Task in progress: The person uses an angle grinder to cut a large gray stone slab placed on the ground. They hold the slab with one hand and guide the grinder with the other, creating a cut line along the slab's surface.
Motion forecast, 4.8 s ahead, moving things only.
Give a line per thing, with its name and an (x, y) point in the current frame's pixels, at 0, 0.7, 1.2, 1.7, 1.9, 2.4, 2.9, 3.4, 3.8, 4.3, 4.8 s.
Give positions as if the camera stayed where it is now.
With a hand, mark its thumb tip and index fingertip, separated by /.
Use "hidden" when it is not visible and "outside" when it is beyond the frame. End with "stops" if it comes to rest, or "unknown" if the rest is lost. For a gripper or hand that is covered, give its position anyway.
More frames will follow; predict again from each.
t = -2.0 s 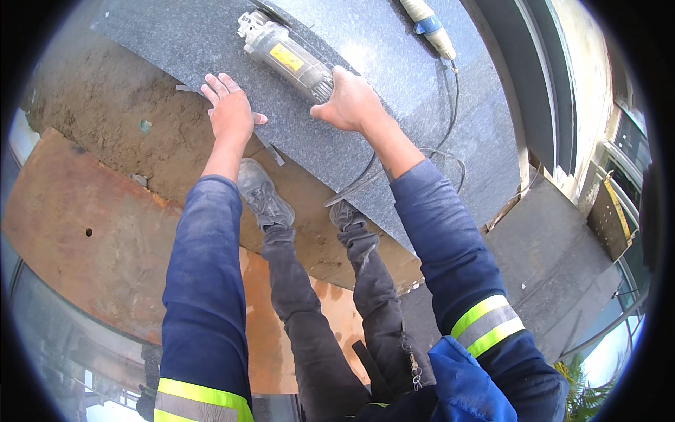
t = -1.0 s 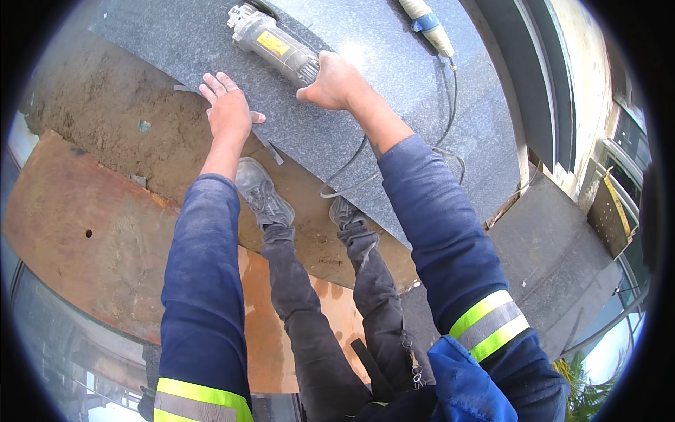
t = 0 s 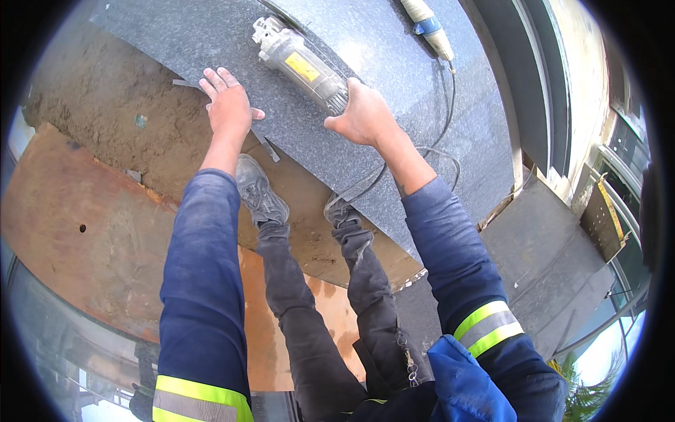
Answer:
gray angle grinder with yellow label: (303, 66) (294, 57) (286, 47) (297, 60) (288, 50) (298, 58) (294, 59) (291, 46) (297, 54) (290, 54) (290, 53)
right hand: (329, 119)/(349, 96) (320, 110)/(339, 86) (312, 98)/(331, 76) (324, 112)/(342, 89) (314, 102)/(333, 80) (325, 112)/(345, 91) (320, 110)/(338, 86) (317, 93)/(329, 68) (320, 104)/(333, 80) (319, 108)/(330, 79) (320, 106)/(328, 62)

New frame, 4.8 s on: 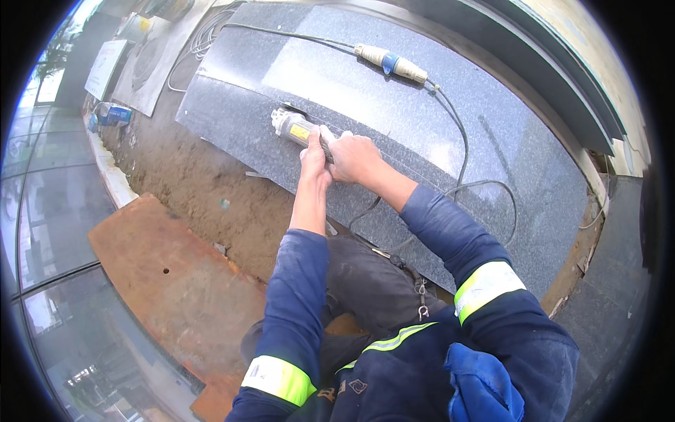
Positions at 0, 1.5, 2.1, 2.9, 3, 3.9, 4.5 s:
gray angle grinder with yellow label: (301, 130) (305, 132) (298, 129) (307, 132) (312, 136) stops
left hand: (312, 127)/(325, 132) (314, 131)/(328, 133) (310, 123)/(322, 129) (317, 127)/(329, 134) (323, 132)/(335, 138) (324, 132)/(335, 139) (329, 136)/(340, 143)
right hand: (332, 163)/(328, 127) (338, 167)/(335, 135) (329, 161)/(328, 132) (337, 167)/(335, 136) (343, 172)/(340, 137) (344, 172)/(340, 136) (350, 177)/(345, 138)

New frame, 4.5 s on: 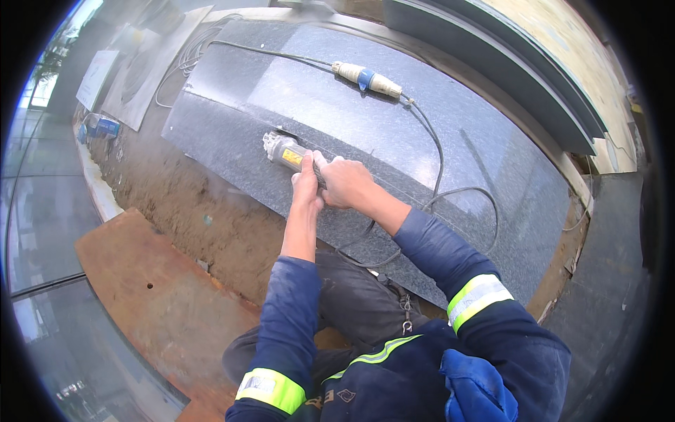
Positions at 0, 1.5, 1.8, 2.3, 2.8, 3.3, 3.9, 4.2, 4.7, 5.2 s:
gray angle grinder with yellow label: (293, 154) (294, 157) (288, 150) (290, 150) (301, 159) (306, 161) (305, 158) (300, 158) (311, 164) (297, 155)
left hand: (306, 151)/(318, 158) (306, 153)/(318, 161) (301, 145)/(312, 153) (303, 146)/(313, 153) (315, 155)/(325, 163) (319, 156)/(329, 165) (318, 155)/(329, 162) (316, 154)/(326, 161) (324, 161)/(335, 168) (311, 152)/(321, 158)
right hand: (327, 190)/(322, 153) (326, 193)/(322, 158) (320, 185)/(316, 150) (321, 185)/(316, 149) (335, 194)/(329, 155) (339, 198)/(333, 158) (340, 197)/(334, 159) (337, 196)/(330, 155) (347, 204)/(339, 161) (331, 192)/(326, 154)

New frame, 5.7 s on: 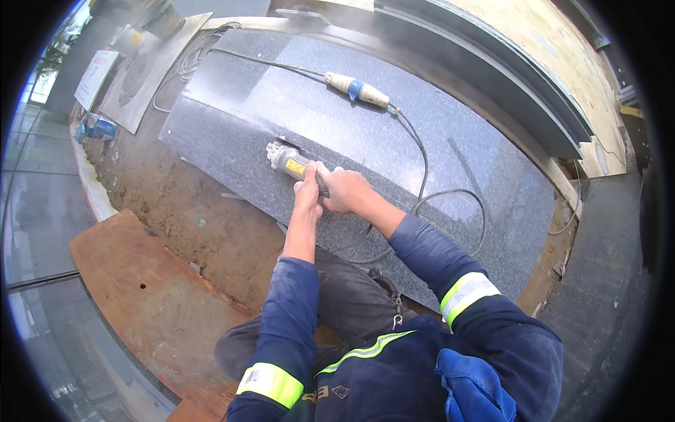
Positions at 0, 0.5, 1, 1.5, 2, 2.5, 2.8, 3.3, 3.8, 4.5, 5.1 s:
gray angle grinder with yellow label: (296, 166) (305, 172) (304, 167) (298, 161) (303, 166) (308, 173) (300, 165) (308, 173) (315, 178) (317, 179) (321, 179)
left hand: (309, 162)/(318, 169) (321, 168)/(331, 177) (320, 163)/(329, 173) (313, 157)/(322, 167) (316, 162)/(324, 174) (323, 170)/(331, 180) (312, 162)/(321, 171) (321, 169)/(329, 178) (330, 175)/(336, 183) (332, 175)/(340, 183) (334, 176)/(342, 185)
right hand: (326, 200)/(321, 162) (340, 209)/(333, 168) (334, 203)/(330, 165) (328, 197)/(323, 159) (330, 203)/(328, 164) (343, 210)/(336, 170) (330, 201)/(324, 162) (340, 208)/(333, 170) (349, 216)/(342, 175) stops

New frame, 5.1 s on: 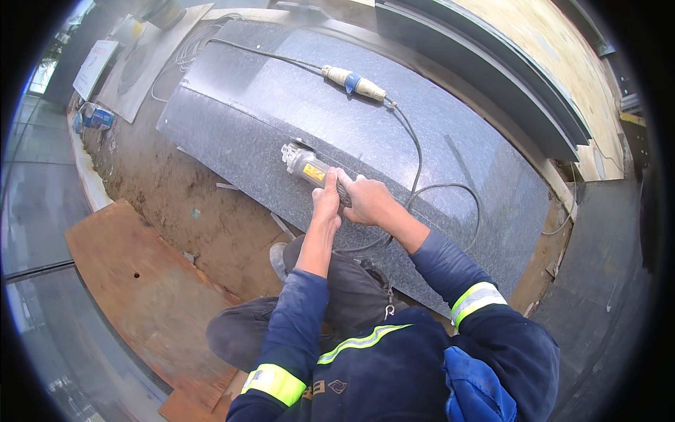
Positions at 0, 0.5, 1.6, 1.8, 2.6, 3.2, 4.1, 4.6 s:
gray angle grinder with yellow label: (314, 170) (300, 160) (310, 168) (304, 162) (314, 169) (310, 166) (323, 174) (315, 167)
left hand: (328, 167)/(336, 177) (316, 157)/(323, 167) (326, 166)/(333, 176) (320, 159)/(327, 170) (330, 166)/(339, 176) (326, 162)/(332, 173) (339, 172)/(346, 182) (331, 164)/(338, 176)
right hand: (346, 208)/(339, 167) (334, 196)/(327, 157) (345, 207)/(339, 166) (337, 199)/(331, 159) (350, 209)/(343, 168) (343, 202)/(336, 163) (357, 213)/(350, 171) (349, 205)/(341, 165)

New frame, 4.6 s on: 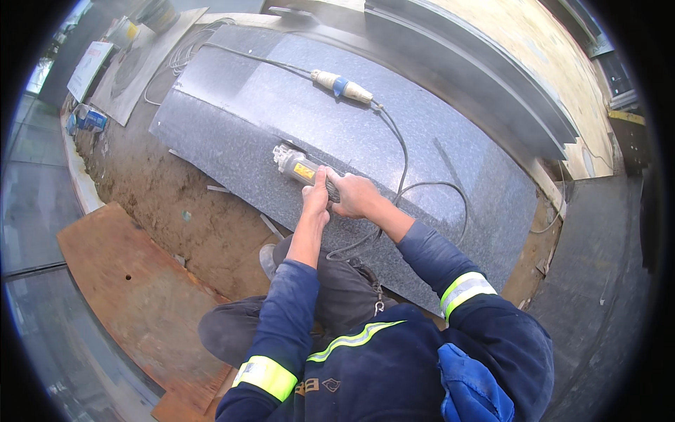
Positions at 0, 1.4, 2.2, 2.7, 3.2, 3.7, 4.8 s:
gray angle grinder with yellow label: (305, 169) (311, 172) (322, 180) (313, 174) (311, 174) (320, 183) (316, 179)
left hand: (320, 166)/(327, 178) (332, 171)/(340, 181) (342, 179)/(349, 187) (330, 173)/(340, 184) (327, 171)/(332, 184) (336, 180)/(341, 190) (332, 177)/(338, 188)
right hand: (337, 206)/(330, 167) (348, 210)/(340, 170) (358, 219)/(349, 177) (348, 213)/(341, 174) (346, 212)/(339, 173) (355, 222)/(348, 182) (351, 219)/(342, 179)

